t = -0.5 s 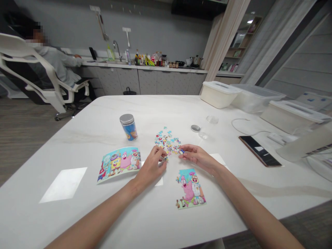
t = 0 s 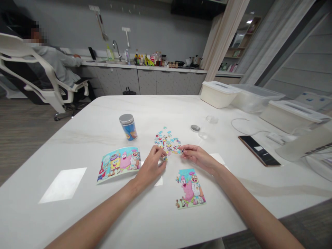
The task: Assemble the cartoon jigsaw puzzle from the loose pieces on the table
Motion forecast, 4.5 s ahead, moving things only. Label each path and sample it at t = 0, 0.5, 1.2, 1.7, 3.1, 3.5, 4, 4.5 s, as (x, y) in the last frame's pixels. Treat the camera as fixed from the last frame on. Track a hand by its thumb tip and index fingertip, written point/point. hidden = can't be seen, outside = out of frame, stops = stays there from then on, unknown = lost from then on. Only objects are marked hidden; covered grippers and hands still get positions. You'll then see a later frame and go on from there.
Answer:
left hand: (163, 162)/(166, 159) (161, 160)/(166, 158) (162, 161)/(167, 164) (161, 162)/(169, 158) (165, 164)/(171, 163) (165, 163)/(170, 161) (164, 160)/(168, 161) (172, 162)/(171, 162)
right hand: (182, 153)/(181, 149) (182, 154)/(182, 151) (185, 150)/(181, 150) (177, 157)/(171, 156) (179, 160)/(175, 158) (179, 160)/(174, 158) (177, 160)/(174, 162) (175, 157)/(171, 158)

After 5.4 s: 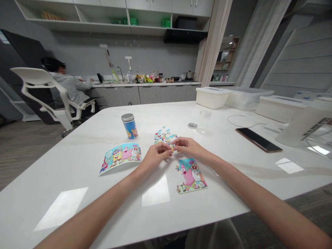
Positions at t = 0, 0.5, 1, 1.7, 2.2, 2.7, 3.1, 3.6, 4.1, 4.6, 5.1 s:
yellow puzzle piece: (172, 148) (171, 149) (171, 149) (170, 149) (172, 149) (172, 149) (175, 156) (179, 165) (180, 172) stops
left hand: (172, 151)/(171, 151) (174, 153)/(168, 148) (173, 149)/(167, 148) (173, 150)/(167, 148) (173, 150)/(170, 150) (173, 150)/(170, 151) (177, 157)/(172, 155) (178, 162)/(175, 163) (175, 174)/(178, 178) (174, 175)/(183, 181) (175, 175)/(181, 179)
right hand: (173, 148)/(171, 146) (172, 153)/(169, 147) (171, 153)/(170, 147) (171, 153)/(171, 147) (171, 150)/(172, 148) (172, 148)/(172, 148) (176, 156)/(174, 153) (181, 161)/(180, 163) (181, 167)/(181, 170) (182, 170)/(181, 172) (179, 157)/(178, 160)

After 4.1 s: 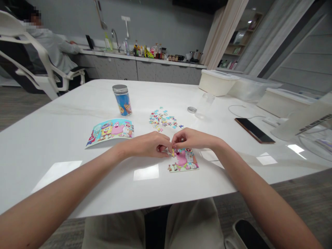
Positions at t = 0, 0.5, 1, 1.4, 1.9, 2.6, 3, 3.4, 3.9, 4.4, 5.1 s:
left hand: (167, 154)/(170, 159) (166, 155)/(175, 162) (168, 155)/(173, 159) (167, 156)/(173, 160) (169, 156)/(174, 158) (171, 155)/(173, 160) (176, 158)/(172, 159) (174, 158)/(171, 162) (169, 153)/(169, 155) (165, 154)/(166, 155) (163, 142)/(160, 138)
right hand: (174, 149)/(174, 151) (175, 151)/(174, 153) (174, 139)/(172, 141) (181, 150)/(185, 150) (183, 152)/(179, 151) (183, 154)/(182, 152) (183, 154)/(181, 152) (183, 154)/(181, 152) (181, 154)/(182, 151) (185, 126)/(187, 134) (185, 129)/(182, 128)

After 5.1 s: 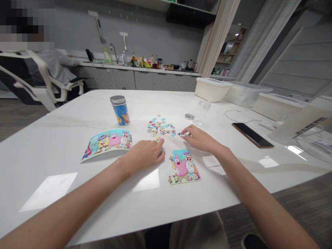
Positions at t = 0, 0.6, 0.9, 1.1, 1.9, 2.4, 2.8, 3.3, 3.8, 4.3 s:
left hand: (162, 151)/(159, 147) (163, 151)/(161, 140) (163, 151)/(160, 142) (163, 151)/(159, 143) (163, 151)/(160, 143) (163, 151)/(160, 143) (163, 151)/(160, 143) (163, 150)/(156, 143) (163, 149)/(155, 142) (162, 148)/(160, 136)
right hand: (184, 137)/(181, 136) (184, 139)/(181, 140) (181, 140)/(177, 140) (181, 140)/(177, 140) (180, 141)/(177, 141) (180, 141)/(178, 141) (180, 140)/(178, 141) (179, 141)/(177, 141) (172, 139)/(168, 134) (158, 126)/(158, 118)

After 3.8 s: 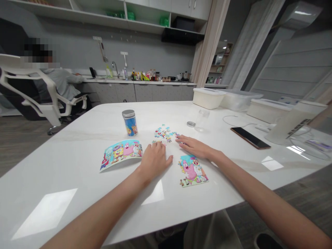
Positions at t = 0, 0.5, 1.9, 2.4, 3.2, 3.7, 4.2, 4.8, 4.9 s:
light blue puzzle piece: hidden hidden hidden (171, 133) (176, 150) (177, 156) (177, 159) stops
left hand: (172, 155)/(163, 149) (170, 155)/(167, 144) (169, 145)/(166, 139) (169, 146)/(167, 143) (167, 141)/(166, 142) (173, 156)/(172, 161) (173, 164)/(175, 165) stops
right hand: (178, 146)/(174, 142) (164, 134)/(163, 127) (170, 135)/(167, 130) (173, 135)/(169, 132) (179, 150)/(177, 152) (180, 156)/(177, 159) (180, 158)/(177, 159) (179, 157)/(178, 157) (178, 154)/(177, 156)

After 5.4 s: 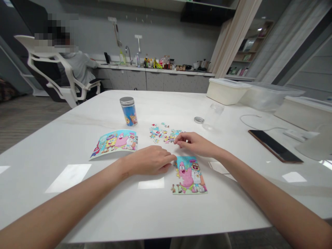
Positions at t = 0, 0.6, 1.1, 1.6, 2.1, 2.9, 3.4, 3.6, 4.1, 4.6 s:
left hand: (168, 163)/(169, 164) (157, 143)/(150, 134) (159, 142)/(160, 143) (162, 145)/(159, 147) (163, 146)/(162, 144) (166, 141)/(156, 134) (165, 142)/(163, 138) (165, 141)/(164, 140) (166, 142)/(163, 138) (163, 138)/(162, 138)
right hand: (178, 143)/(175, 146) (181, 141)/(180, 134) (176, 139)/(171, 133) (177, 140)/(173, 135) (180, 139)/(172, 139) (179, 140)/(173, 135) (179, 140)/(173, 137) (179, 140)/(172, 134) (175, 144)/(168, 139) (173, 147)/(166, 142)

